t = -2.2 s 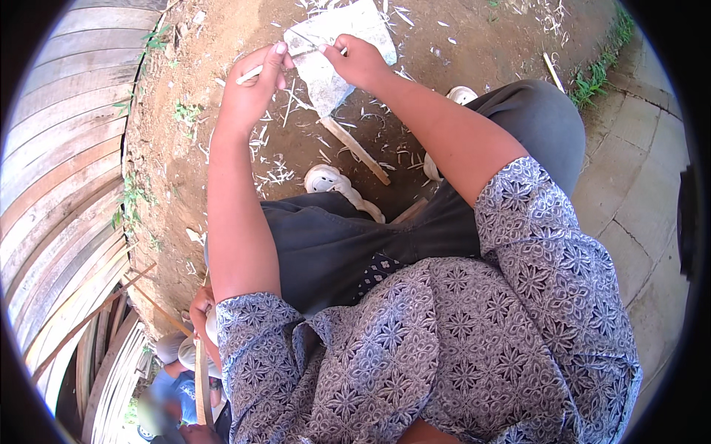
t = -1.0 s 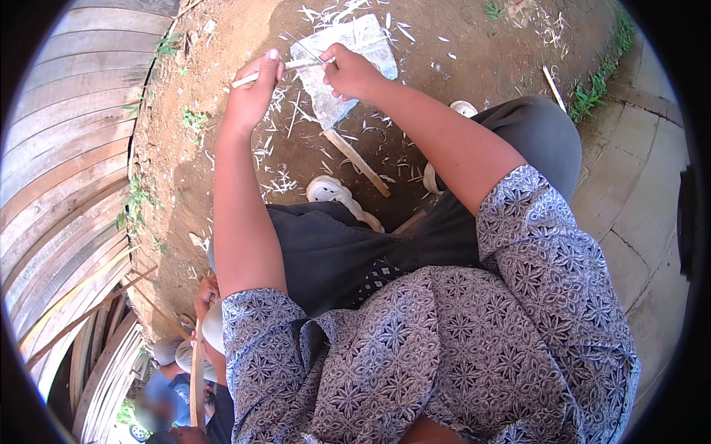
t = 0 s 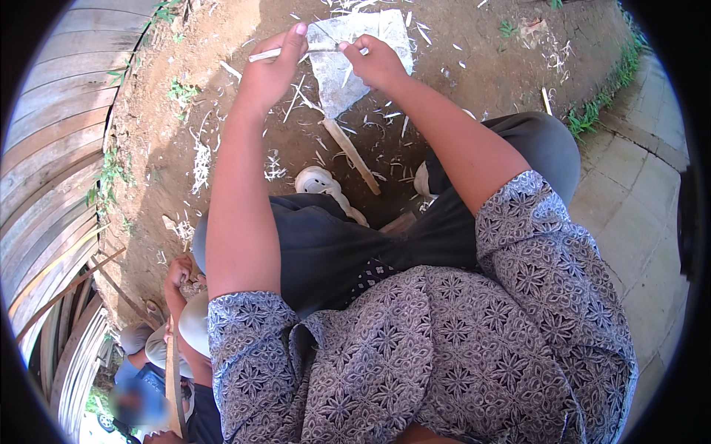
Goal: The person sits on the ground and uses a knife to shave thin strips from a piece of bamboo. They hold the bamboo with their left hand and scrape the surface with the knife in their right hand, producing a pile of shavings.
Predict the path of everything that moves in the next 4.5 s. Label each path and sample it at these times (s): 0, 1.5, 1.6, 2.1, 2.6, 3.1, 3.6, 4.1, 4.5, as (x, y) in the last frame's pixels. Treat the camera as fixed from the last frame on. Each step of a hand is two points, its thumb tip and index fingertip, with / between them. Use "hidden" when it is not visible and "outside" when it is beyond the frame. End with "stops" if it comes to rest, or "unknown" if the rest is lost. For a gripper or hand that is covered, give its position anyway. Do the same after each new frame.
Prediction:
small knife: (340, 47) (357, 53) (363, 58) (348, 45) (371, 64) (368, 64) (362, 63) (365, 63) (336, 53)
left hand: (306, 27)/(303, 57) (308, 16)/(310, 43) (308, 17)/(308, 44) (303, 24)/(304, 50) (304, 20)/(305, 48) (308, 18)/(306, 39) (302, 15)/(294, 37) (309, 14)/(301, 37) (297, 16)/(291, 40)
right hand: (343, 49)/(354, 59) (358, 52)/(369, 65) (358, 50)/(365, 65) (348, 48)/(364, 58) (373, 69)/(382, 76) (375, 77)/(373, 63) (360, 73)/(358, 62) (358, 73)/(359, 60) (344, 67)/(344, 51)

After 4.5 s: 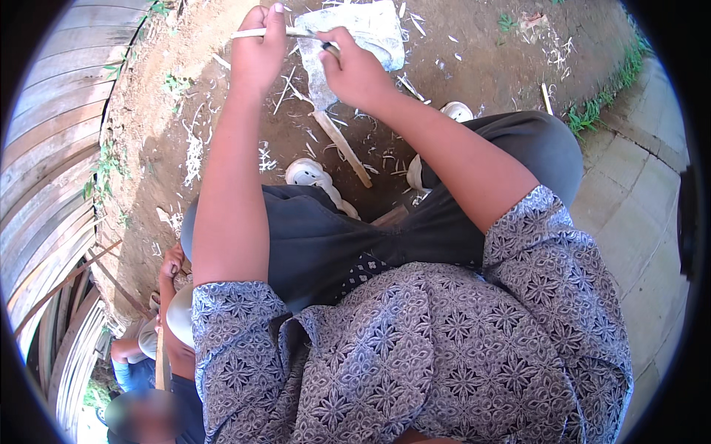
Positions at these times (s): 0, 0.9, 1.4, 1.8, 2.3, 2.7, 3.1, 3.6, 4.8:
short pale bamboo strip: (287, 31) (307, 25) (296, 30) (301, 35) (307, 34) (303, 36) (295, 30) (321, 34) (305, 34)
small knife: (323, 43) (361, 58) (334, 48) (358, 64) (362, 62) (355, 60) (341, 50) (352, 57) (323, 38)
left hand: (282, 7)/(277, 32) (291, 3)/(283, 28) (290, 7)/(283, 30) (299, 16)/(287, 33) (300, 18)/(290, 34) (301, 15)/(288, 31) (297, 5)/(281, 29) (316, 26)/(317, 31) (288, 35)/(293, 47)
right hand: (332, 58)/(332, 41) (349, 69)/(351, 55) (338, 67)/(341, 51) (348, 68)/(353, 54) (347, 67)/(350, 52) (355, 67)/(358, 56) (344, 64)/(347, 51) (352, 65)/(353, 56) (329, 49)/(332, 47)

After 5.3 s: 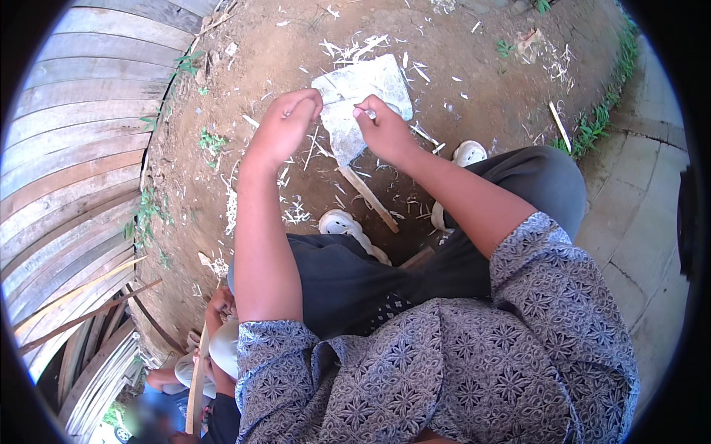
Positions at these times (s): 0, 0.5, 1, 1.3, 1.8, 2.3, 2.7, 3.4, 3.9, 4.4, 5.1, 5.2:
short pale bamboo strip: (322, 105) (325, 105) (321, 107) (321, 105) (316, 107) (316, 105) (328, 101) (313, 95) (314, 95) (308, 76) stops
small knife: (358, 108) (374, 112) (355, 111) (359, 108) (339, 107) (337, 105) (378, 108) (368, 113) (372, 106) (369, 108) (336, 94) (361, 99)
left hand: (310, 107)/(308, 119) (312, 106)/(309, 117) (308, 107)/(307, 119) (311, 102)/(310, 115) (305, 103)/(305, 117) (308, 99)/(309, 112) (311, 97)/(310, 111) (306, 93)/(310, 107) (303, 92)/(306, 107) (298, 70)/(303, 70) (300, 72)/(308, 75) (305, 72)/(312, 74)
right hand: (351, 113)/(354, 111) (368, 114)/(370, 112) (353, 117)/(357, 112) (357, 117)/(362, 114) (351, 118)/(356, 113) (350, 117)/(355, 111) (373, 115)/(378, 112) (369, 116)/(370, 120) (370, 117)/(371, 108) (374, 117)/(375, 107) (345, 110)/(346, 98) (367, 112)/(367, 101)

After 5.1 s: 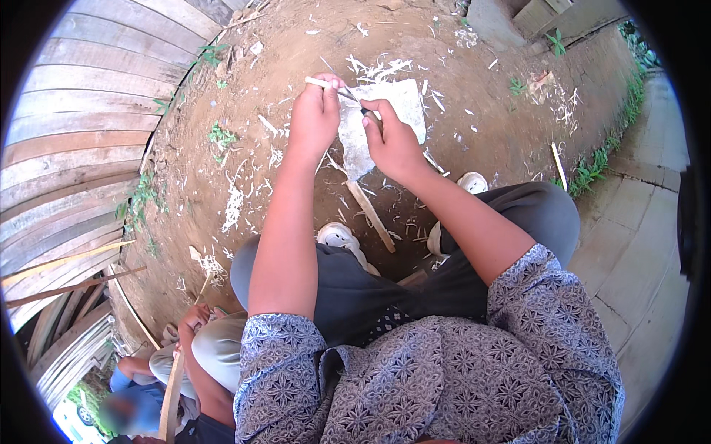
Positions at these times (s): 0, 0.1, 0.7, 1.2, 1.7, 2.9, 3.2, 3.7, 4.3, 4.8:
short pale bamboo strip: (337, 90) (342, 88) (349, 91) (347, 92) (350, 96) (342, 93) (347, 94) (338, 94) (344, 93) (335, 96)
small knife: (362, 109) (383, 118) (393, 127) (374, 114) (381, 118) (388, 125) (392, 129) (373, 115) (377, 119) (371, 119)
left hand: (335, 82)/(340, 85) (340, 82)/(345, 86) (344, 81)/(349, 85) (345, 87)/(350, 90) (350, 89)/(351, 92) (336, 83)/(344, 88) (341, 80)/(347, 85) (332, 87)/(338, 89) (339, 89)/(343, 91) (329, 89)/(336, 93)
right hand: (368, 126)/(370, 115) (387, 132)/(389, 121) (396, 139)/(398, 126) (373, 129)/(378, 113) (381, 127)/(384, 114) (384, 133)/(388, 121) (392, 138)/(395, 124) (377, 135)/(381, 119) stops

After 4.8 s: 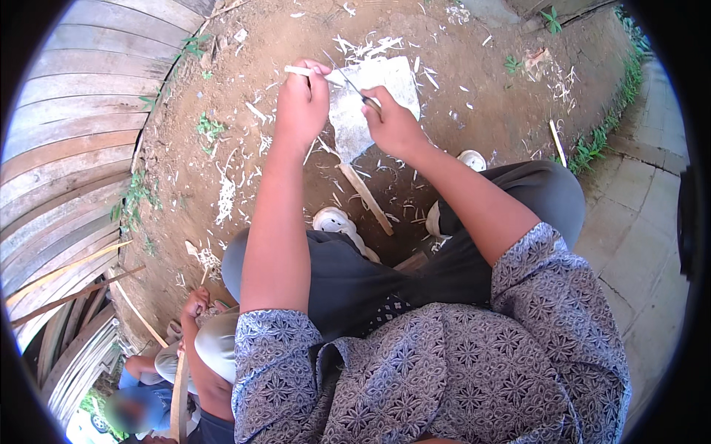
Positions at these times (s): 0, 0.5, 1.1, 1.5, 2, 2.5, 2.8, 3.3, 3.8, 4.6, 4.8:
short pale bamboo strip: (323, 75) (330, 77) (320, 82) (332, 80) (326, 81) (329, 83) (324, 84) (326, 84) (331, 86) (324, 93) (329, 92)
small knife: (363, 98) (384, 112) (352, 99) (383, 113) (356, 98) (378, 111) (361, 105) (380, 112) (380, 111) (355, 104) (370, 107)
left hand: (317, 68)/(325, 73) (323, 70)/(328, 72) (318, 81)/(324, 78) (332, 78)/(334, 76) (326, 80)/(331, 76) (333, 81)/(335, 81) (321, 81)/(332, 83) (325, 74)/(334, 86) (332, 71)/(334, 86) (329, 74)/(326, 94) (332, 74)/(329, 92)
right hand: (367, 111)/(369, 99) (381, 121)/(383, 108) (357, 114)/(355, 94) (384, 124)/(383, 110) (357, 116)/(356, 96) (379, 118)/(378, 104) (362, 119)/(359, 102) (378, 119)/(378, 107) (381, 118)/(380, 107) (360, 115)/(356, 104) (368, 116)/(365, 107)

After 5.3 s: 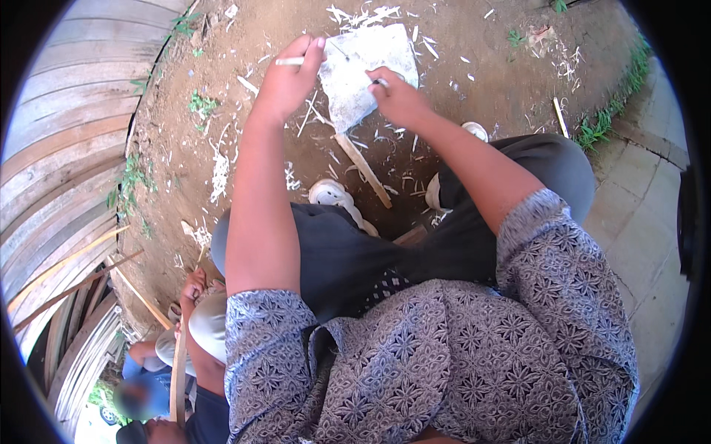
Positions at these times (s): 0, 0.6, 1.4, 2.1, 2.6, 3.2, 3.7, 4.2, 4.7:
short pale bamboo strip: (319, 60) (318, 62) (322, 57) (307, 60) (314, 67) (301, 71) (306, 66) (320, 63) (306, 66)
small knife: (371, 79) (365, 81) (376, 88) (343, 77) (365, 85) (324, 71) (352, 81) (374, 80) (366, 75)
left hand: (321, 42)/(317, 59) (322, 41)/(317, 57) (325, 35)/(319, 54) (309, 37)/(306, 59) (314, 47)/(310, 68) (295, 58)/(291, 71) (299, 54)/(295, 64) (313, 48)/(308, 57) (304, 56)/(304, 63)
right hand: (366, 84)/(363, 71) (366, 88)/(364, 77) (373, 95)/(373, 84) (353, 93)/(351, 78) (366, 97)/(368, 91) (336, 84)/(334, 77) (355, 88)/(355, 81) (376, 84)/(377, 78) (369, 85)/(370, 72)

